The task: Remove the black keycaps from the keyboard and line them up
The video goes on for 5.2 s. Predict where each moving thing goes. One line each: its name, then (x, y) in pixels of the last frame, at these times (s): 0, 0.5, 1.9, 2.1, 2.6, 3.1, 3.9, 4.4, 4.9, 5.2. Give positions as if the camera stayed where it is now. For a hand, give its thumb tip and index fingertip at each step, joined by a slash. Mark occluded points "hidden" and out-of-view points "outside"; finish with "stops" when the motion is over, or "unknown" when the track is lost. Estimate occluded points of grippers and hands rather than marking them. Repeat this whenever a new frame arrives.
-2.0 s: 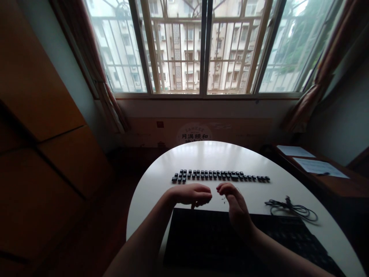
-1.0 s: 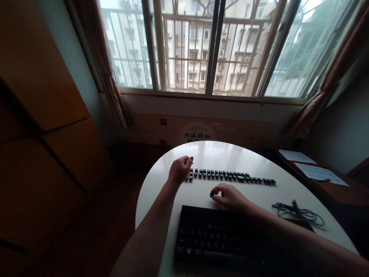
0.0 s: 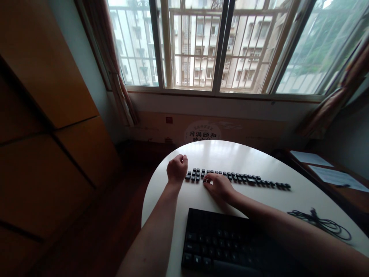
wire keycap puller: hidden hidden (242, 217) (244, 216) (245, 219) (237, 216) (236, 222) (248, 211) (252, 197) (253, 200)
black keycap: hidden hidden hidden hidden hidden hidden hidden (229, 214) (233, 195) (228, 194)
left hand: (184, 156)/(184, 164) (184, 156)/(185, 164) (223, 216)/(218, 214) (221, 217)/(219, 214) (222, 217)/(215, 210) (224, 219)/(215, 209) (223, 220)/(214, 208) (223, 219)/(214, 209) (234, 189)/(228, 204) (235, 194)/(227, 202)
right hand: (206, 183)/(204, 181) (205, 182)/(203, 180) (232, 223)/(228, 222) (232, 221)/(227, 219) (234, 221)/(233, 221) (230, 223)/(232, 225) (227, 235)/(229, 234) (243, 211)/(241, 217) (249, 193)/(247, 195) (249, 197)/(244, 197)

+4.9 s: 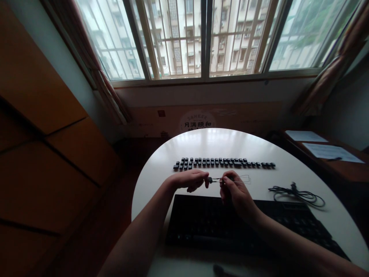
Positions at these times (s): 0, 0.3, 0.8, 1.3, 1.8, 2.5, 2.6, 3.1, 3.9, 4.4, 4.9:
wire keycap puller: (227, 180) (227, 183) (234, 183) (227, 186) (226, 189) hidden hidden hidden hidden hidden hidden
black keycap: (210, 180) (206, 180) (203, 176) (215, 185) (214, 185) (206, 193) (205, 195) (214, 191) (194, 170) (192, 168) (191, 169)
left hand: (211, 175)/(207, 188) (212, 179)/(206, 187) (206, 176)/(201, 181) (218, 186)/(207, 193) (216, 183)/(207, 194) (207, 170)/(198, 180) (203, 165)/(196, 175) (193, 167)/(188, 174) (176, 153)/(176, 158) stops
right hand: (224, 177)/(224, 179) (223, 180)/(220, 181) (233, 179)/(227, 183) (217, 186)/(212, 177) (212, 187)/(210, 185) (211, 195)/(205, 192) (211, 198)/(204, 194) (220, 194)/(215, 194) (199, 174)/(195, 167) (197, 171)/(196, 171) (195, 170)/(194, 169)

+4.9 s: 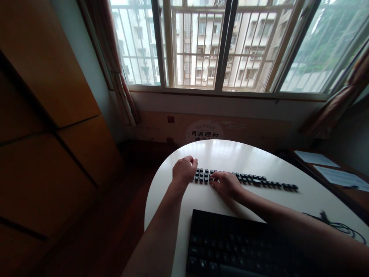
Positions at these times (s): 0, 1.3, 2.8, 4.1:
wire keycap puller: hidden (255, 218) (249, 230) (252, 224)
black keycap: (211, 180) hidden (220, 179) (220, 179)
left hand: (195, 160)/(194, 165) (231, 193)/(224, 196) (234, 221)/(227, 215) (236, 223)/(226, 214)
right hand: (213, 182)/(212, 180) (248, 224)/(243, 222) (242, 243)/(243, 244) (245, 236)/(246, 237)

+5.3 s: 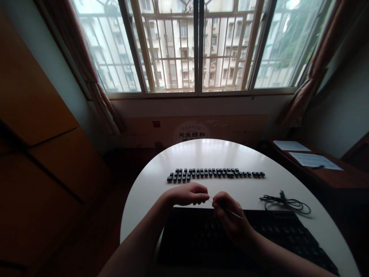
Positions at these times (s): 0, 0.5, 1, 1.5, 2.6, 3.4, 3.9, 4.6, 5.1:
left hand: (211, 200)/(203, 204) (208, 188)/(198, 195) (207, 194)/(203, 199) (213, 197)/(202, 202) (209, 206)/(213, 207) (205, 205)/(212, 207) (206, 206)/(212, 209) (206, 208)/(213, 209) (209, 206)/(212, 210)
right hand: (216, 205)/(216, 209) (224, 200)/(221, 212) (220, 200)/(215, 202) (213, 208)/(208, 198) (212, 207)/(208, 200) (211, 206)/(208, 202) stops

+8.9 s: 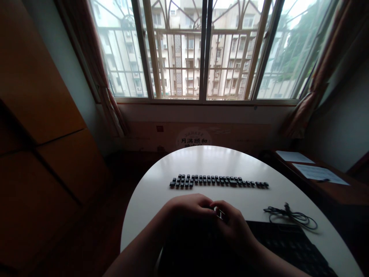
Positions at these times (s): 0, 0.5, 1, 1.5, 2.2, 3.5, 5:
black keycap: hidden hidden hidden hidden hidden (216, 208) (200, 190)
left hand: (217, 217)/(217, 218) (216, 215)/(216, 218) (215, 215)/(216, 218) (215, 216)/(215, 219) (214, 215)/(214, 218) (217, 212)/(217, 217) (163, 164)/(166, 173)
right hand: (216, 217)/(210, 209) (216, 217)/(210, 210) (216, 219)/(210, 209) (216, 218)/(210, 210) (216, 220)/(210, 209) (217, 218)/(210, 206) (202, 192)/(199, 190)

